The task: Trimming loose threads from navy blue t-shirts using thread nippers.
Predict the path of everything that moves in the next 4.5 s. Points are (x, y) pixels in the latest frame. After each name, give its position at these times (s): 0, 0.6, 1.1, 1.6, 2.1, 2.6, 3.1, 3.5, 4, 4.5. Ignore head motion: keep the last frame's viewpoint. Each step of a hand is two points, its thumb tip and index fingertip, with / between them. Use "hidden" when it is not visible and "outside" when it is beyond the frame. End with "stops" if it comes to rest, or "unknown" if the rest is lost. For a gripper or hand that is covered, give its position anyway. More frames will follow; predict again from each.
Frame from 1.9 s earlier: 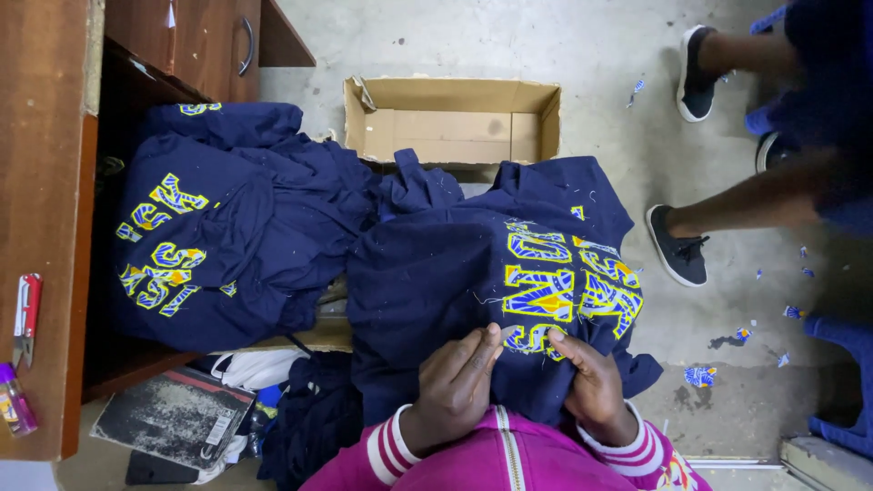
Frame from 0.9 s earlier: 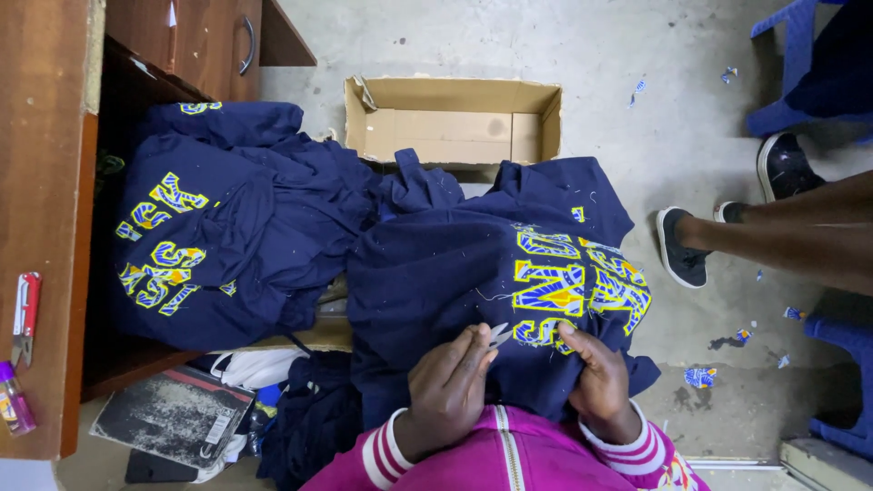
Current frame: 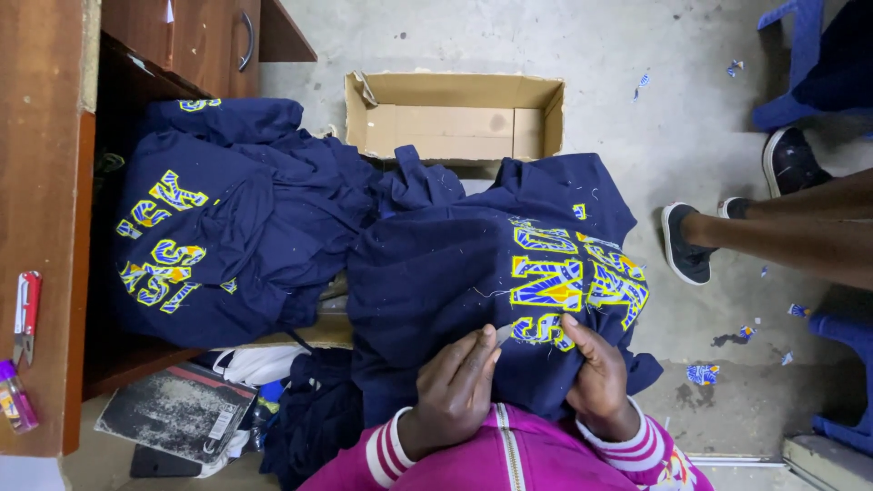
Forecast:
right hand: (564, 335)/(560, 315) (554, 348)/(562, 324) (557, 346)/(563, 324) (547, 355)/(561, 324) (548, 353)/(561, 326) (550, 353)/(560, 326) (554, 351)/(557, 321) (548, 357)/(556, 322) (555, 352)/(556, 324) (558, 359)/(555, 327)

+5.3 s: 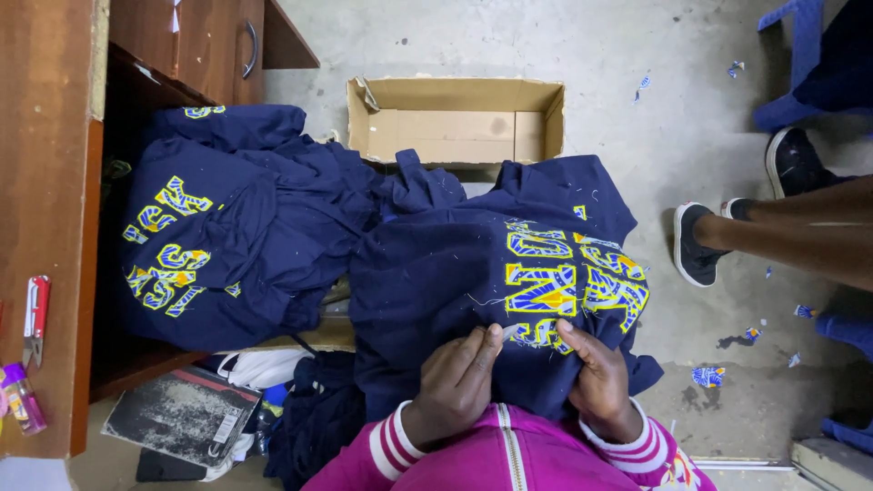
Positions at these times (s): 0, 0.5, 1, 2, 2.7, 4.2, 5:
metal thread nippers: (507, 333) (496, 333) (500, 341) (499, 342) (483, 335) (523, 324) (514, 343)
left hand: (498, 348)/(495, 330) (488, 347)/(482, 329) (470, 357)/(485, 336) (474, 362)/(483, 337) (476, 353)/(471, 331) (497, 338)/(512, 319) (498, 357)/(503, 332)
right hand: (551, 359)/(561, 328) (563, 337)/(555, 316) (557, 367)/(565, 340) (561, 375)/(570, 343) (560, 364)/(558, 352) (537, 334)/(539, 288) (562, 340)/(563, 309)

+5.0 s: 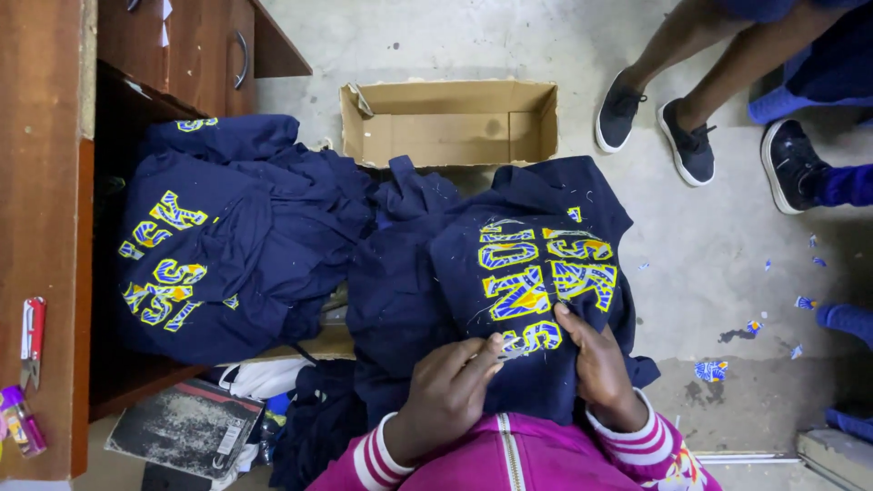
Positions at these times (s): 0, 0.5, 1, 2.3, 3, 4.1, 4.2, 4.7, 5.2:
left hand: (494, 363)/(498, 339) (498, 368)/(500, 344) (494, 363)/(499, 340) (493, 352)/(494, 336) (507, 375)/(502, 351) (497, 361)/(504, 345) stops
right hand: (559, 343)/(560, 311) (551, 348)/(561, 304) (563, 317)/(556, 288) (562, 337)/(566, 303) (557, 302)/(559, 265) (552, 345)/(552, 309) (553, 343)/(552, 308) (556, 325)/(552, 289) (558, 326)/(556, 290)

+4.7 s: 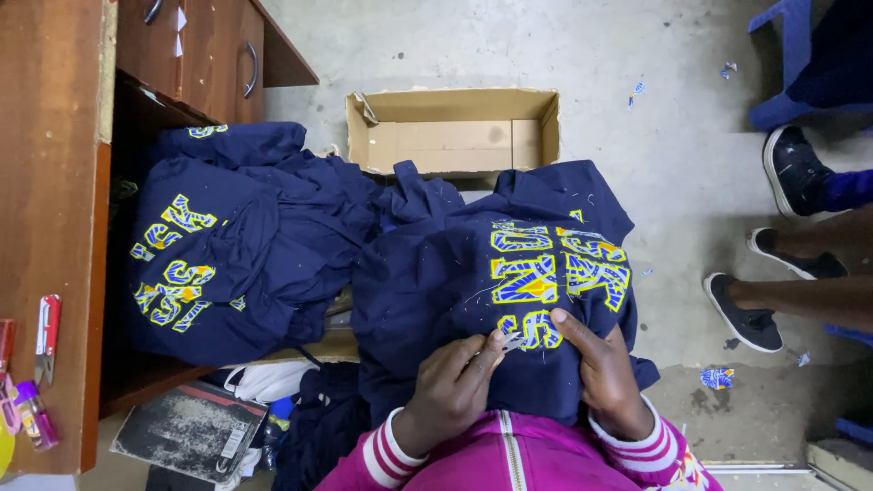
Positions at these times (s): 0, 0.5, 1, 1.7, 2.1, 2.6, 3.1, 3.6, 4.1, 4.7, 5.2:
metal thread nippers: (509, 344) (507, 345) (509, 345) (512, 342) (524, 355) (502, 338) (518, 350) (529, 367) (517, 355) stops
left hand: (498, 355)/(499, 336) (495, 357)/(497, 339) (497, 359)/(498, 339) (500, 358)/(502, 338) (511, 369)/(513, 346) (504, 361)/(498, 334) (510, 368)/(508, 343) (518, 382)/(517, 357) (507, 368)/(509, 348) stops
right hand: (555, 320)/(552, 285) (557, 320)/(556, 286) (559, 325)/(558, 290) (558, 311)/(556, 275) (554, 307)/(553, 272) (552, 308)/(559, 270) (547, 307)/(549, 273) (541, 309)/(544, 276) (538, 312)/(542, 280) (540, 317)/(544, 282) (540, 320)/(546, 283)

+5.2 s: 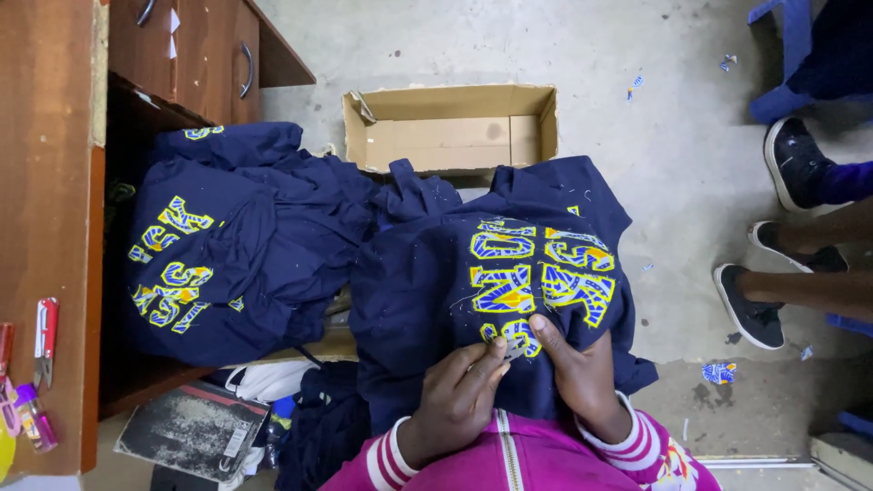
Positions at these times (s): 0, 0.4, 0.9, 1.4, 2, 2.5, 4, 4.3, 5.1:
left hand: (503, 367)/(501, 343) (501, 367)/(503, 343) (504, 364)/(503, 338) (495, 366)/(505, 345) (494, 364)/(505, 347) (493, 354)/(498, 335) (495, 358)/(513, 344) (500, 362)/(511, 345) (523, 372)/(514, 337)
right hand: (534, 317)/(541, 280) (536, 319)/(542, 284) (533, 322)/(535, 285) (531, 325)/(534, 285) (536, 325)/(544, 278) (535, 325)/(538, 281) (537, 330)/(533, 297) (536, 333)/(530, 301) (516, 274)/(514, 254)

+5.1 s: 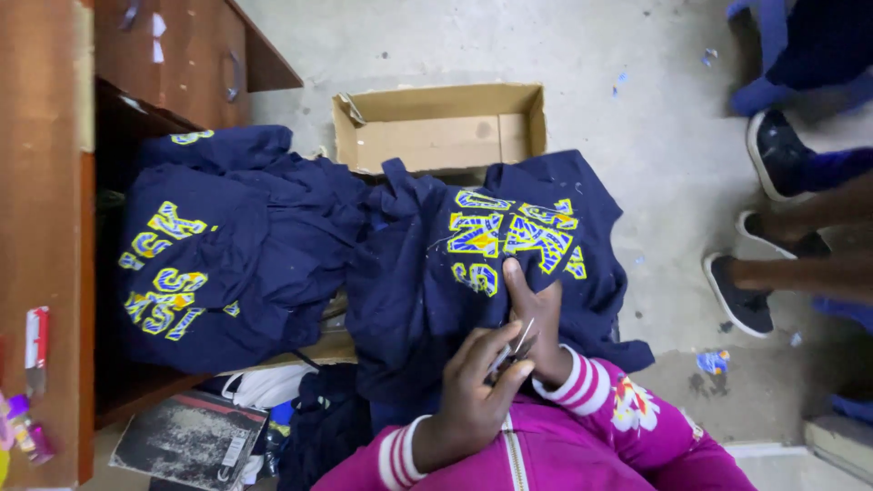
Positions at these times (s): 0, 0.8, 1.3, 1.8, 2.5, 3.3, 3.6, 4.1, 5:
metal thread nippers: (517, 346) (471, 308) (473, 312) (474, 317) (478, 315) stops
left hand: (519, 358)/(509, 324) (473, 329)/(462, 309) (471, 330)/(460, 311) (475, 336)/(464, 317) (475, 332)/(467, 317) stops
right hand: (509, 261)/(507, 243) (489, 298)/(493, 258) (492, 303)/(504, 256) (491, 302)/(501, 255) (495, 303)/(507, 254) (496, 304)/(508, 254) (496, 304)/(511, 255) stops

